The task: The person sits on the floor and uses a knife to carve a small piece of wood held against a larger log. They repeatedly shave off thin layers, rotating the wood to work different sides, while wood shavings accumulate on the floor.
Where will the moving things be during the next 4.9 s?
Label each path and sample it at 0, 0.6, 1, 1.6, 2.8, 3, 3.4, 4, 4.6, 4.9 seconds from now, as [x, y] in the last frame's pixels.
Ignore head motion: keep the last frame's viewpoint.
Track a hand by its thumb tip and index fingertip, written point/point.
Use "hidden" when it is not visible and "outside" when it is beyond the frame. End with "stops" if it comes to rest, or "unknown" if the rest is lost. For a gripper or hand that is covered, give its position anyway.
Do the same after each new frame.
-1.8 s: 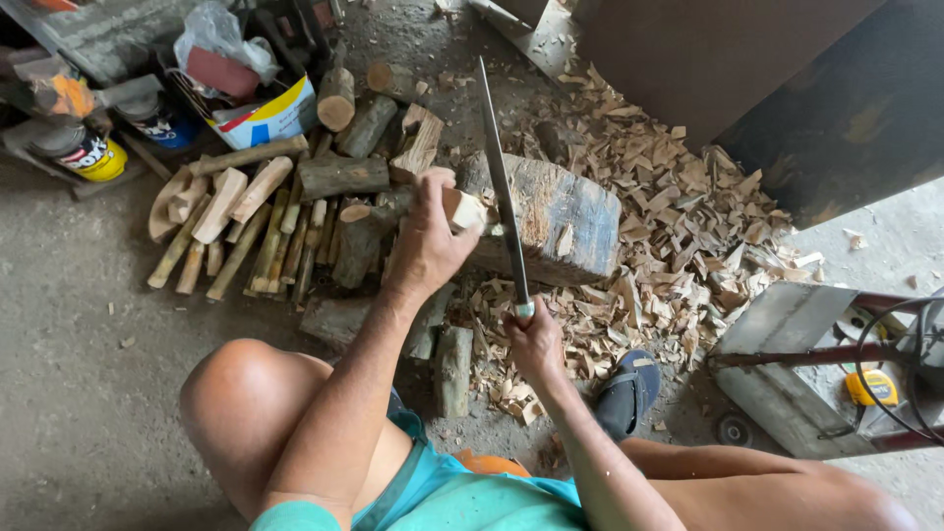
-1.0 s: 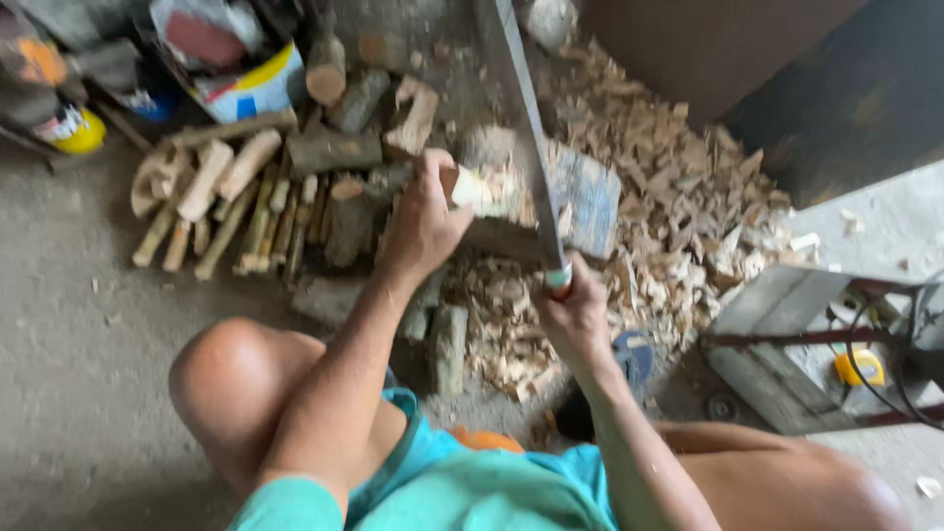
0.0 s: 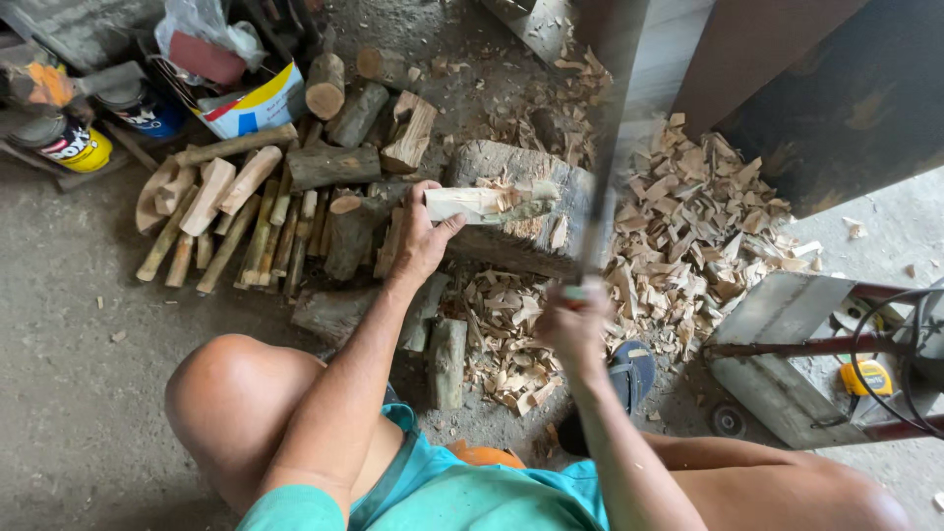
machete with orange handle: [614, 148] [630, 155] [531, 231] [532, 218] [502, 220] [507, 216] [536, 214] [555, 226] [565, 201] [536, 187]
pale partly carved piece of wood: [484, 204] [485, 218] [488, 224] [487, 200] [485, 253] [486, 238] [465, 215] [493, 216] [491, 193] [510, 185]
left hand: [465, 215]/[438, 187] [469, 231]/[441, 202] [474, 232]/[446, 197] [481, 212]/[461, 155] [468, 229]/[494, 233] [454, 224]/[479, 220] [444, 206]/[437, 189] [439, 174]/[473, 187] [449, 156]/[452, 142] [496, 171]/[484, 150]
right hand: [552, 293]/[555, 300] [548, 290]/[554, 296] [518, 321]/[534, 324] [516, 332]/[530, 330] [535, 330]/[547, 330] [533, 329]/[543, 328] [538, 330]/[543, 318] [554, 329]/[564, 323] [558, 339]/[569, 333] [541, 327]/[547, 324]

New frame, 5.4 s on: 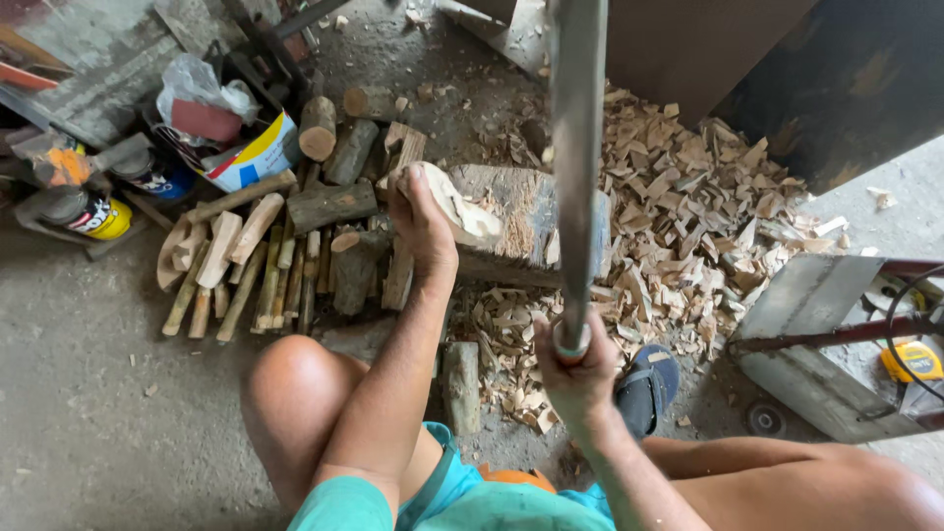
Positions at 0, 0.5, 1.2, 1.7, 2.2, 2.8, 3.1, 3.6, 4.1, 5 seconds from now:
machete with orange handle: [578, 162] [547, 164] [602, 141] [496, 209] [493, 209] [492, 187] [553, 158] [632, 166] [589, 147] [496, 195]
pale partly carved piece of wood: [457, 209] [463, 192] [464, 200] [454, 178] [458, 181] [446, 159] [455, 183] [458, 198] [457, 202] [456, 176]
left hand: [413, 168]/[423, 168] [438, 165]/[443, 166] [429, 151]/[435, 171] [434, 142]/[440, 156] [442, 134]/[442, 161] [424, 136]/[429, 158] [429, 143]/[432, 170] [428, 140]/[429, 169] [423, 133]/[427, 161] [431, 122]/[435, 149]
right hand: [542, 327]/[549, 328] [533, 334]/[546, 335] [530, 315]/[535, 316] [511, 337]/[519, 326] [506, 330]/[508, 318] [508, 327]/[512, 311] [521, 314]/[524, 308] [536, 303]/[538, 303] [534, 303]/[541, 309] [514, 324]/[514, 316]

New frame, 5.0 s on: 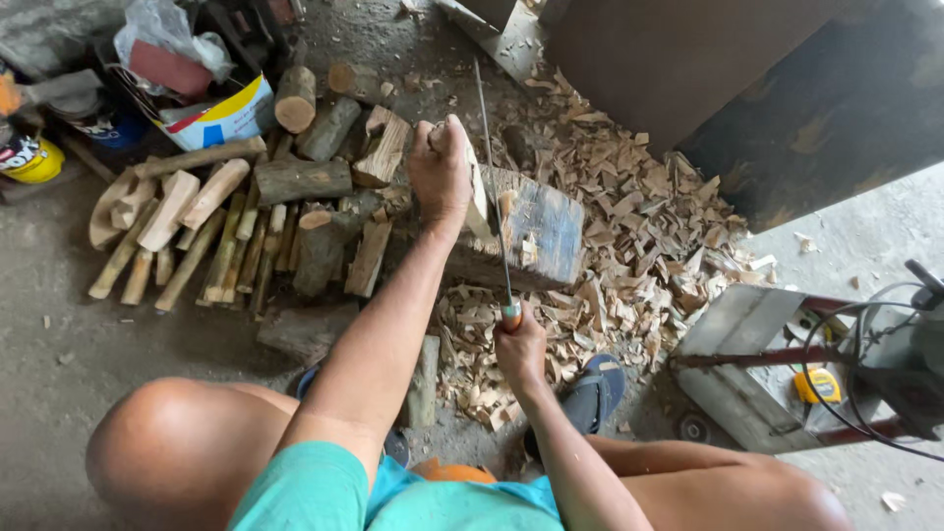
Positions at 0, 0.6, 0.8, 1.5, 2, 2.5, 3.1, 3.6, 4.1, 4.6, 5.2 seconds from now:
machete with orange handle: [496, 207] [611, 174] [503, 228] [513, 229] [507, 225] [551, 192] [525, 241] [513, 233] [533, 249] [545, 250] [540, 245]
pale partly carved piece of wood: [472, 184] [477, 193] [480, 201] [476, 201] [480, 207] [479, 196] [479, 205] [479, 198] [470, 220] [502, 243] [492, 263]
left hand: [454, 130]/[454, 156] [452, 126]/[448, 157] [462, 134]/[459, 159] [452, 131]/[450, 158] [451, 136]/[451, 159] [453, 134]/[453, 162] [454, 137]/[452, 160] [451, 138]/[450, 160] [426, 201]/[429, 198] [444, 224]/[474, 216] [451, 217]/[489, 207]
right hand: [503, 333]/[505, 325] [532, 306]/[532, 307] [506, 341]/[507, 327] [501, 339]/[509, 334] [518, 331]/[522, 324] [526, 317]/[530, 322] [518, 344]/[519, 331] [515, 340]/[514, 329] [521, 356]/[535, 354] [536, 355]/[548, 351] [534, 351]/[544, 345]

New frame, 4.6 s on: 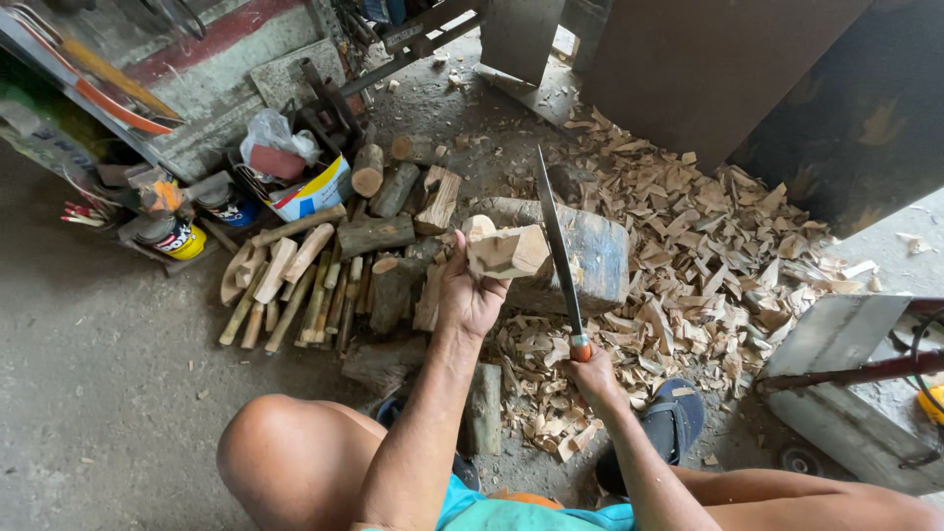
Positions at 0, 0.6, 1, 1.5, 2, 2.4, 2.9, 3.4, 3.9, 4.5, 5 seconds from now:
machete with orange handle: [562, 263] [557, 257] [555, 261] [557, 248] [558, 181] [535, 222] [527, 231] [515, 206] [616, 193] [564, 199] [538, 214]
pale partly carved piece of wood: [504, 249] [495, 267] [497, 259] [521, 221] [515, 247] [512, 255] [508, 259] [509, 256] [514, 259] [509, 267] [507, 275]
left hand: [453, 235]/[478, 227] [455, 227]/[492, 219] [464, 205]/[509, 214] [519, 224]/[499, 184] [524, 280]/[517, 236] [522, 285]/[514, 246] [522, 280]/[511, 242] [522, 286]/[511, 248] [527, 293]/[517, 254] [521, 304]/[510, 267] [524, 308]/[509, 270]
right hand: [558, 363]/[570, 359] [555, 359]/[565, 353] [550, 363]/[559, 357] [555, 352]/[561, 342] [560, 318]/[572, 325] [533, 352]/[536, 334] [532, 338]/[536, 331] [543, 329]/[543, 324] [557, 324]/[560, 322] [550, 321]/[556, 323] [540, 331]/[547, 330]

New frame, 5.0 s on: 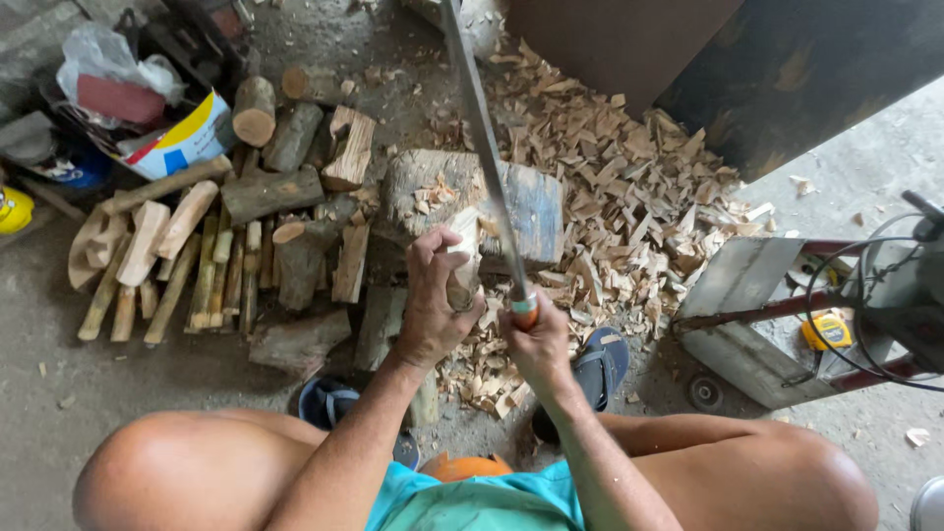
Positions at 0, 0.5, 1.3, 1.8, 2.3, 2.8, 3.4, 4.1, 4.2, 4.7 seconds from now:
machete with orange handle: [493, 177] [486, 208] [512, 178] [497, 194] [493, 202] [498, 207] [500, 212] [508, 213] [508, 211] [509, 220]
pale partly carved piece of wood: [463, 257] [457, 274] [458, 260] [453, 235] [481, 260] [476, 291] [450, 256] [435, 197] [446, 172] [462, 160]
left hand: [484, 291]/[465, 252] [479, 298]/[459, 267] [478, 294]/[460, 266] [459, 269]/[435, 260] [487, 298]/[475, 251] [482, 307]/[465, 271] [461, 297]/[447, 251] [460, 198]/[404, 162] [472, 169]/[416, 130] [445, 124]/[448, 144]

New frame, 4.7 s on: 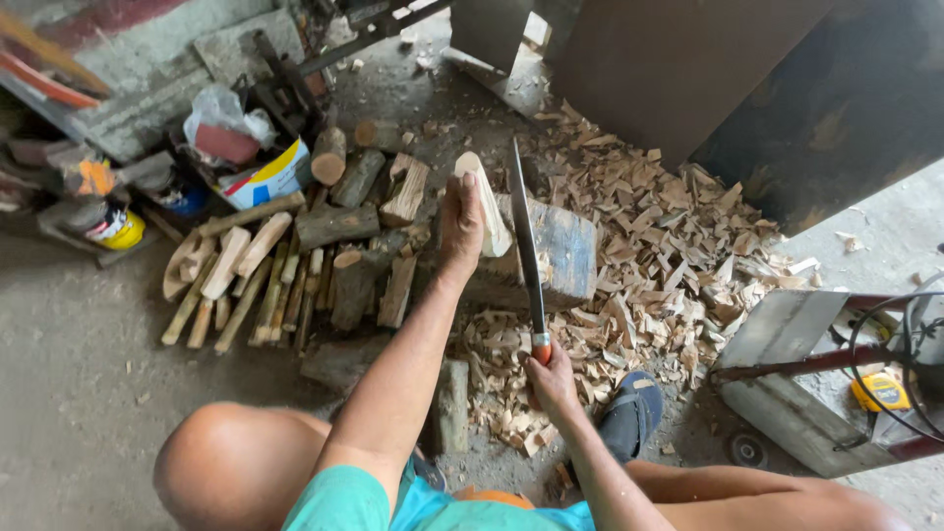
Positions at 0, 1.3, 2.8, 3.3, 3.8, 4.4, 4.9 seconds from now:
machete with orange handle: [529, 263] [499, 233] [509, 189] [498, 213] [486, 231] [480, 226] [608, 196]
pale partly carved piece of wood: [485, 207] [468, 217] [476, 243] [467, 237] [471, 247] stops
left hand: [471, 176]/[474, 194] [448, 176]/[455, 172] [460, 205]/[485, 223] [467, 216]/[485, 226] [460, 215]/[482, 225] [455, 219]/[475, 231] [450, 222]/[472, 234]
right hand: [523, 354]/[531, 346] [506, 335]/[511, 329] [528, 348]/[539, 352] [502, 363]/[512, 355] [518, 352]/[518, 343] [517, 358]/[512, 347] [527, 349]/[532, 352]

